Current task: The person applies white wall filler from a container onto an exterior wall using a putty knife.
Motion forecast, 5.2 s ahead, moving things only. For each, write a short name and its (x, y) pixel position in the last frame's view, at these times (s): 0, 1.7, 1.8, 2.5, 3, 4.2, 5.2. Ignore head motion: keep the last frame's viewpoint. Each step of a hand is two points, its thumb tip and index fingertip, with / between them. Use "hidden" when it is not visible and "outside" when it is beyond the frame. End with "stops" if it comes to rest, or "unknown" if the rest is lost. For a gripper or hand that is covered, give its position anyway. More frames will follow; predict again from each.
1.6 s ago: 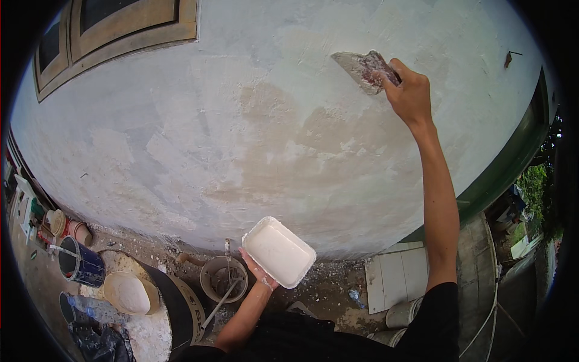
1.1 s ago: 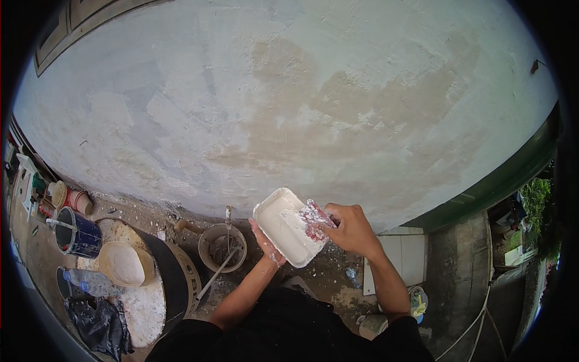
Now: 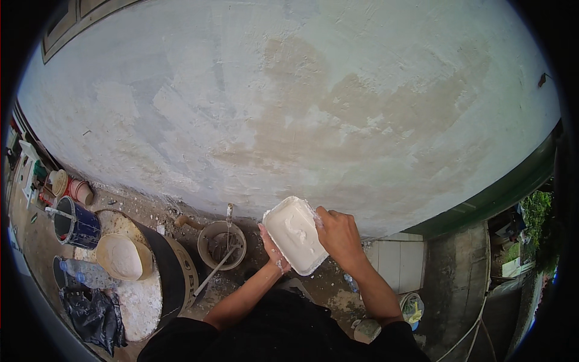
white rectangular filler container: hidden (306, 231) (306, 231) (304, 227) (311, 215) (304, 203) (291, 213)
putty knife with red handle: (314, 215) (328, 213) (327, 213) (311, 231) (329, 218) (417, 62) (366, 133)
right hand: (317, 222)/(321, 218) (331, 219)/(334, 214) (331, 219)/(334, 214) (319, 244)/(320, 237) (344, 230)/(348, 229) (433, 80)/(437, 80) (382, 142)/(384, 141)

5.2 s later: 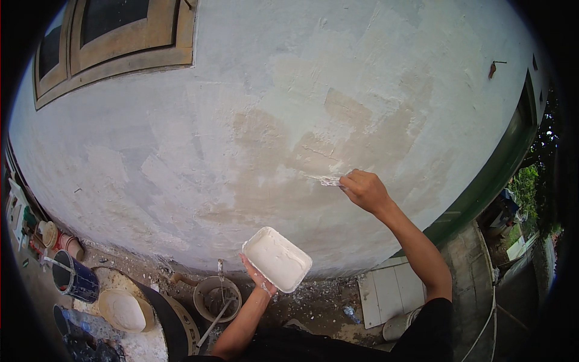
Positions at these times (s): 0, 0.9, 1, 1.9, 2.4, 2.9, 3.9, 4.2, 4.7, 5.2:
white rectangular filler container: (277, 259) (274, 268) (274, 267) (272, 274) (273, 276) hidden hidden hidden (356, 308) (368, 306)
putty knife with red handle: (328, 180) (361, 116) (322, 165) (332, 164) (387, 119) (327, 256) (360, 281) (365, 295) (384, 296) (397, 295)
left hand: (238, 255)/(264, 239) (233, 264)/(259, 248) (234, 264)/(261, 248) (232, 278)/(259, 254) (236, 268)/(262, 254) unknown
right hand: (344, 184)/(345, 183) (371, 120)/(381, 117) (333, 168)/(338, 162) (344, 165)/(353, 158) (395, 124)/(407, 129) (339, 257)/(346, 260) (363, 285)/(367, 281) (367, 296)/(371, 292) (384, 302)/(390, 299) (399, 297)/(405, 297)

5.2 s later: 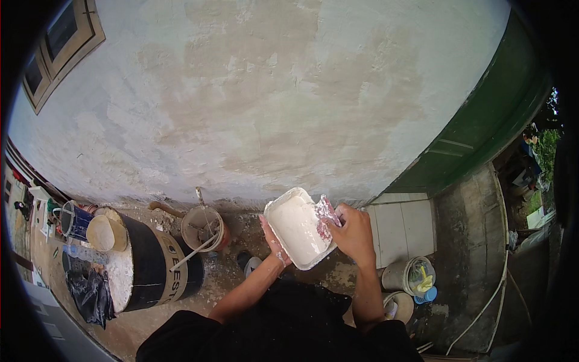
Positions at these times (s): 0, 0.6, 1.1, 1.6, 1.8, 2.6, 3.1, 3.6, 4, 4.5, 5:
white rectangular filler container: (299, 228) hidden hidden (347, 167) (352, 164) (363, 122) (355, 131) (335, 155) (329, 160) (323, 161) (323, 162)
putty knife with red handle: (324, 216) (321, 209) (348, 169) (370, 140) (370, 140) (379, 104) (388, 50) (376, 76) (396, 37) (386, 56) (401, 40)
right hand: (327, 220)/(339, 222) (327, 212)/(340, 214) (354, 172)/(364, 171) (372, 144)/(381, 143) (372, 147)/(377, 142) (384, 108)/(385, 105) (398, 52)/(404, 49) (391, 85)/(393, 85) (410, 44)/(414, 42) (404, 62)/(406, 61) (411, 41)/(416, 40)

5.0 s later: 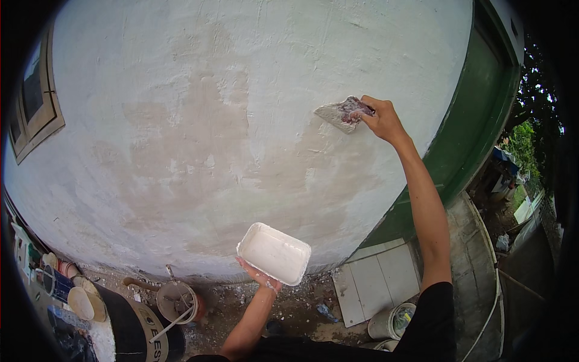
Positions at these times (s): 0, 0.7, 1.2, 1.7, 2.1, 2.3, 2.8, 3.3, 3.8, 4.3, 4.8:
putty knife with red handle: (345, 114) (330, 148) (334, 159) (345, 144) (358, 112) (360, 124) (336, 121) (340, 140) (379, 77) (342, 108) (326, 156)
left hand: (235, 258)/(255, 238) (228, 260)/(245, 240) (228, 261)/(245, 240) (226, 260)/(243, 239) (228, 261)/(245, 239) (228, 259)/(245, 238) (227, 262)/(245, 241) (228, 260)/(247, 239) (226, 261)/(245, 239) (233, 262)/(252, 241) (237, 260)/(256, 240)
right hand: (355, 113)/(362, 109) (344, 157)/(345, 159) (344, 168)/(347, 169) (353, 151)/(362, 149) (367, 115)/(373, 110) (367, 129)/(373, 125) (353, 121)/(357, 119) (352, 138)/(359, 133) (383, 82)/(394, 84) (356, 106)/(363, 100) (337, 154)/(346, 149)

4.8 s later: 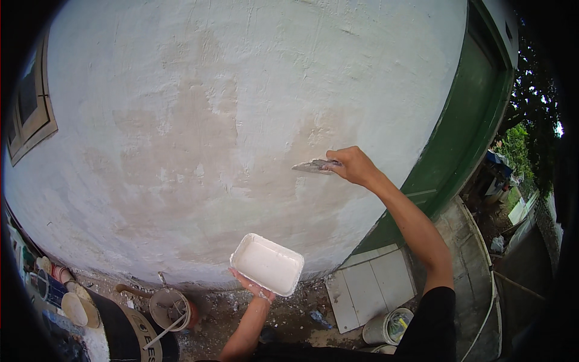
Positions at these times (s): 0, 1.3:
putty knife with red handle: (318, 166) (411, 76)
right hand: (329, 164)/(338, 158) (411, 80)/(422, 89)

